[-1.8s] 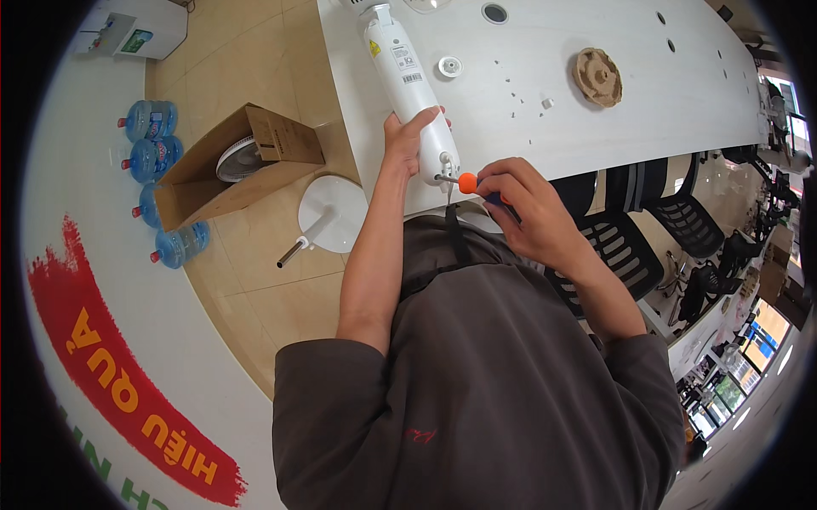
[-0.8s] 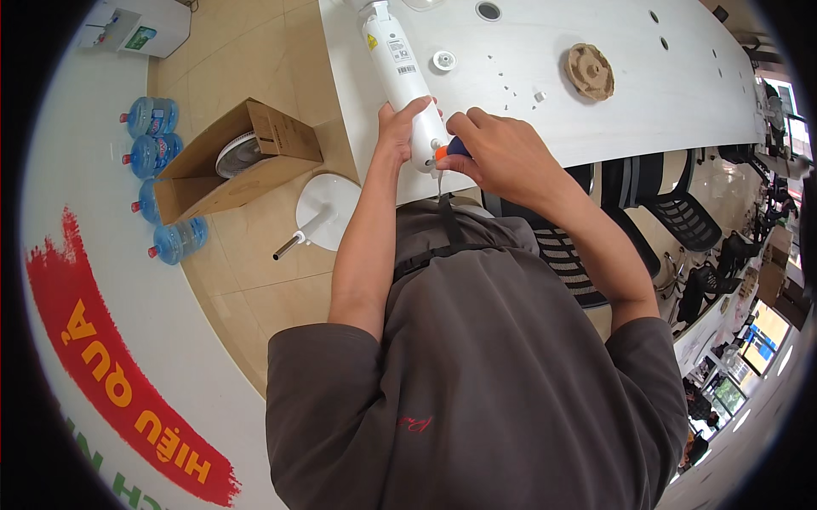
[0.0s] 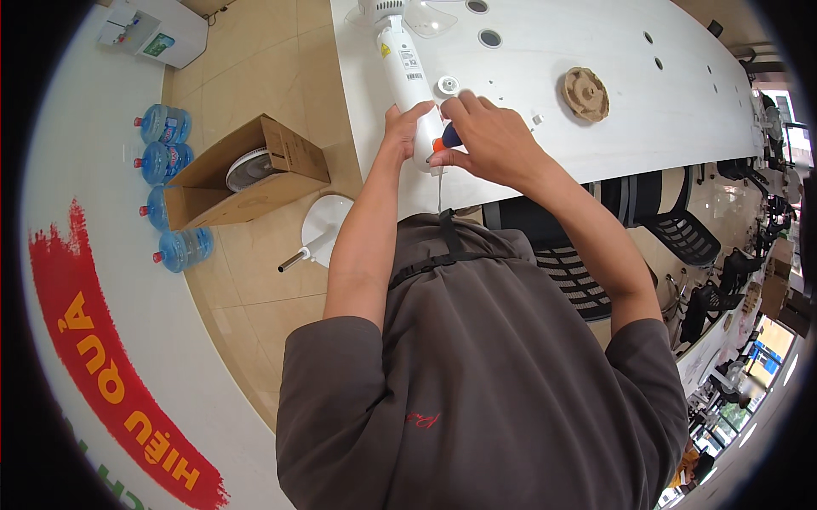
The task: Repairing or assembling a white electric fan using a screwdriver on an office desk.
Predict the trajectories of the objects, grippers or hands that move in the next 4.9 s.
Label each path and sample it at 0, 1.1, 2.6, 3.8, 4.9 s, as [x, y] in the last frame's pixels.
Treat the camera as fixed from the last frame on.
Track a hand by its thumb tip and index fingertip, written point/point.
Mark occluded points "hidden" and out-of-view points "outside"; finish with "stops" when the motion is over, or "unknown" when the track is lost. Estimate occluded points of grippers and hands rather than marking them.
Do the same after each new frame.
white electric fan: [411, 79] [411, 76] [378, 79] [409, 70] [413, 77]
right hand: [448, 153]/[450, 118] [446, 146]/[451, 113] [437, 148]/[433, 113] [436, 154]/[443, 119] [444, 159]/[449, 127]

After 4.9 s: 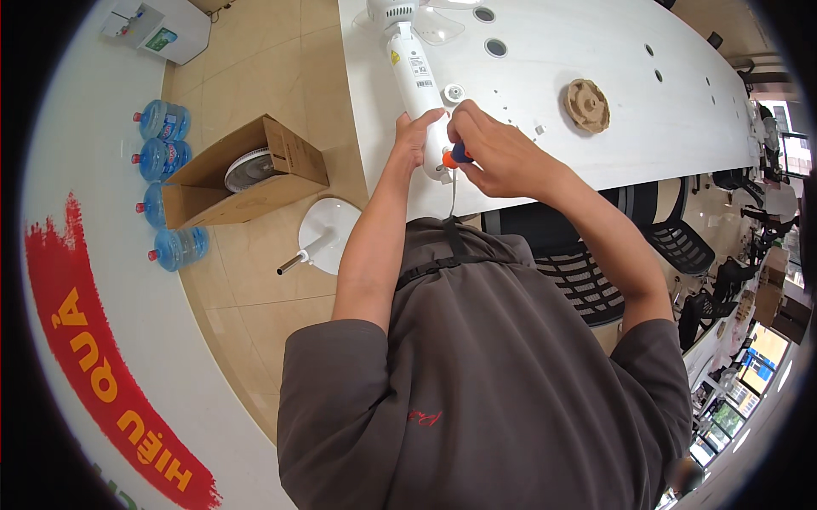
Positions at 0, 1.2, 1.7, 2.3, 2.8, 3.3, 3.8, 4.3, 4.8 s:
right hand: [453, 168]/[459, 137] [463, 159]/[461, 135] [456, 153]/[468, 123] [441, 157]/[465, 119] [475, 159]/[470, 137] [463, 153]/[483, 137] [466, 151]/[467, 124] [463, 154]/[469, 127] [453, 148]/[476, 114]

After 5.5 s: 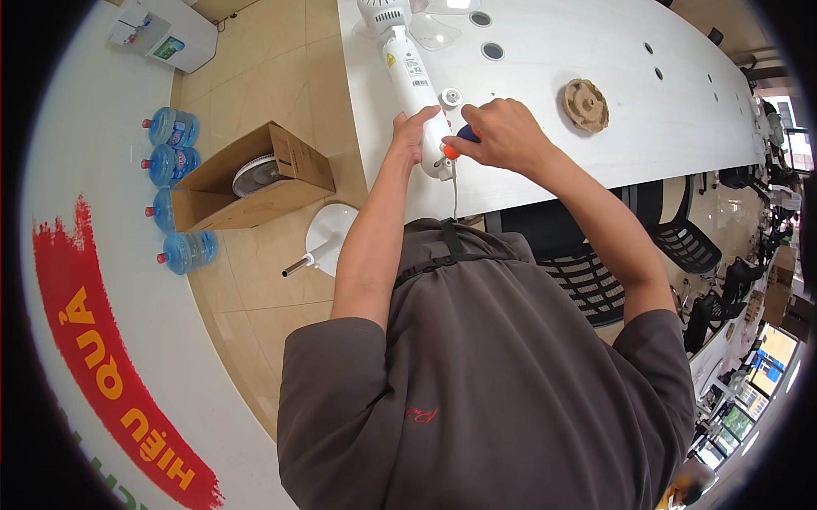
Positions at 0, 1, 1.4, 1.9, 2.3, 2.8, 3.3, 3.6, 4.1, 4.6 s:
right hand: [460, 146]/[478, 128] [451, 143]/[477, 118] [475, 142]/[469, 121] [452, 152]/[485, 130] [480, 163]/[477, 133] [446, 152]/[485, 142] [473, 165]/[469, 144] [476, 159]/[466, 139] [456, 155]/[479, 133] [474, 156]/[473, 138]

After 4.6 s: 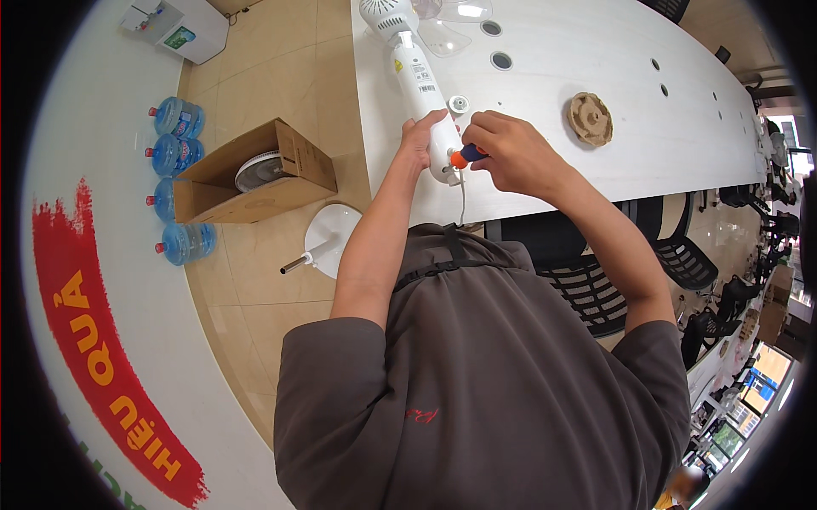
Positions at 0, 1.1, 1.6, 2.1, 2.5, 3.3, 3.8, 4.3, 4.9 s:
orange and blue screwdriver: [463, 158] [470, 151] [462, 152] [464, 153] [456, 159] [463, 159] [465, 159] [548, 148] [564, 195]
right hand: [478, 164]/[478, 146] [483, 165]/[480, 142] [479, 176]/[468, 165] [475, 175]/[466, 164] [459, 186]/[463, 160] [464, 179]/[465, 154] [460, 173]/[470, 152] [553, 158]/[565, 151] [562, 206]/[570, 206]

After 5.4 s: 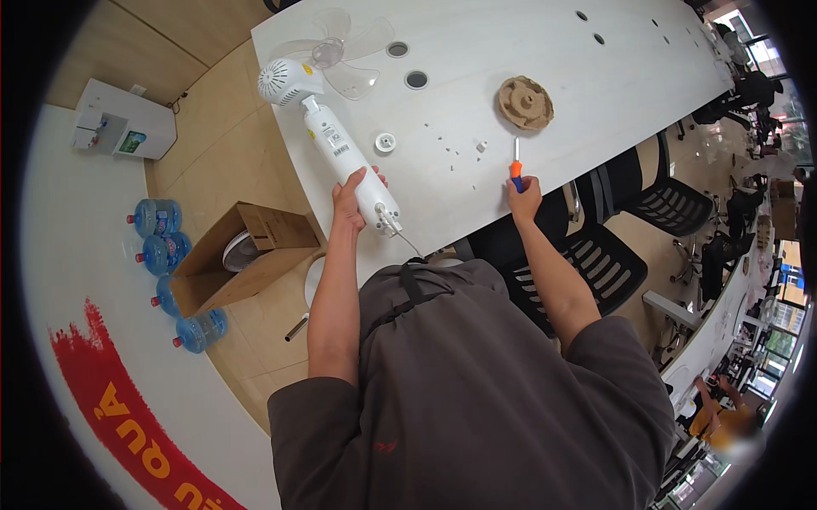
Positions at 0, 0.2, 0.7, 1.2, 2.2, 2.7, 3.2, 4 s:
white power cord: hidden hidden hidden hidden [421, 245] [478, 250] [504, 252] [404, 107]
right hand: [508, 181]/[522, 182] [504, 180]/[521, 179] [502, 188]/[522, 181] [470, 163]/[473, 154] [426, 228]/[423, 233] [490, 228]/[490, 242] [556, 224]/[552, 240] [400, 36]/[408, 52]

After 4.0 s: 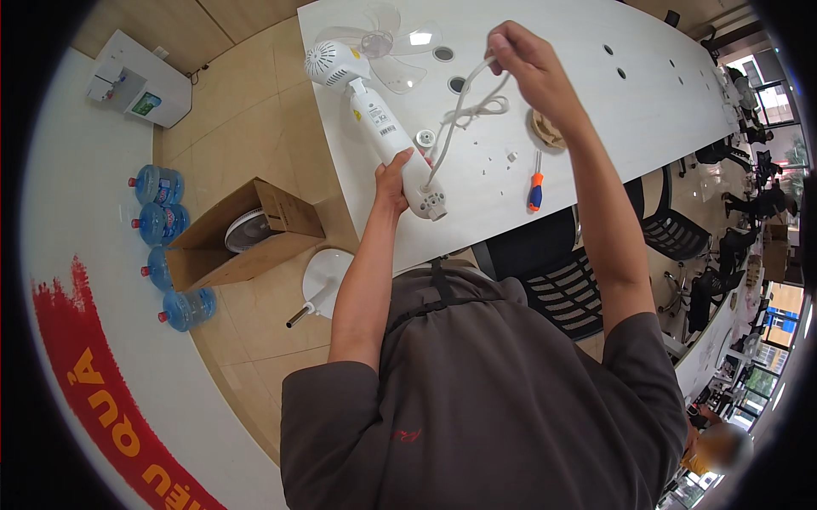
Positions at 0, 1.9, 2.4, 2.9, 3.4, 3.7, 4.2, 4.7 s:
white power cord: [475, 102] [470, 107] [452, 97] [437, 104] stops
right hand: [490, 38]/[488, 54] [409, 90]/[415, 92] [391, 100]/[397, 99] [450, 205]/[450, 199] [442, 208]/[440, 205] [442, 210]/[439, 203] [447, 209]/[445, 201] [529, 196]/[548, 187]

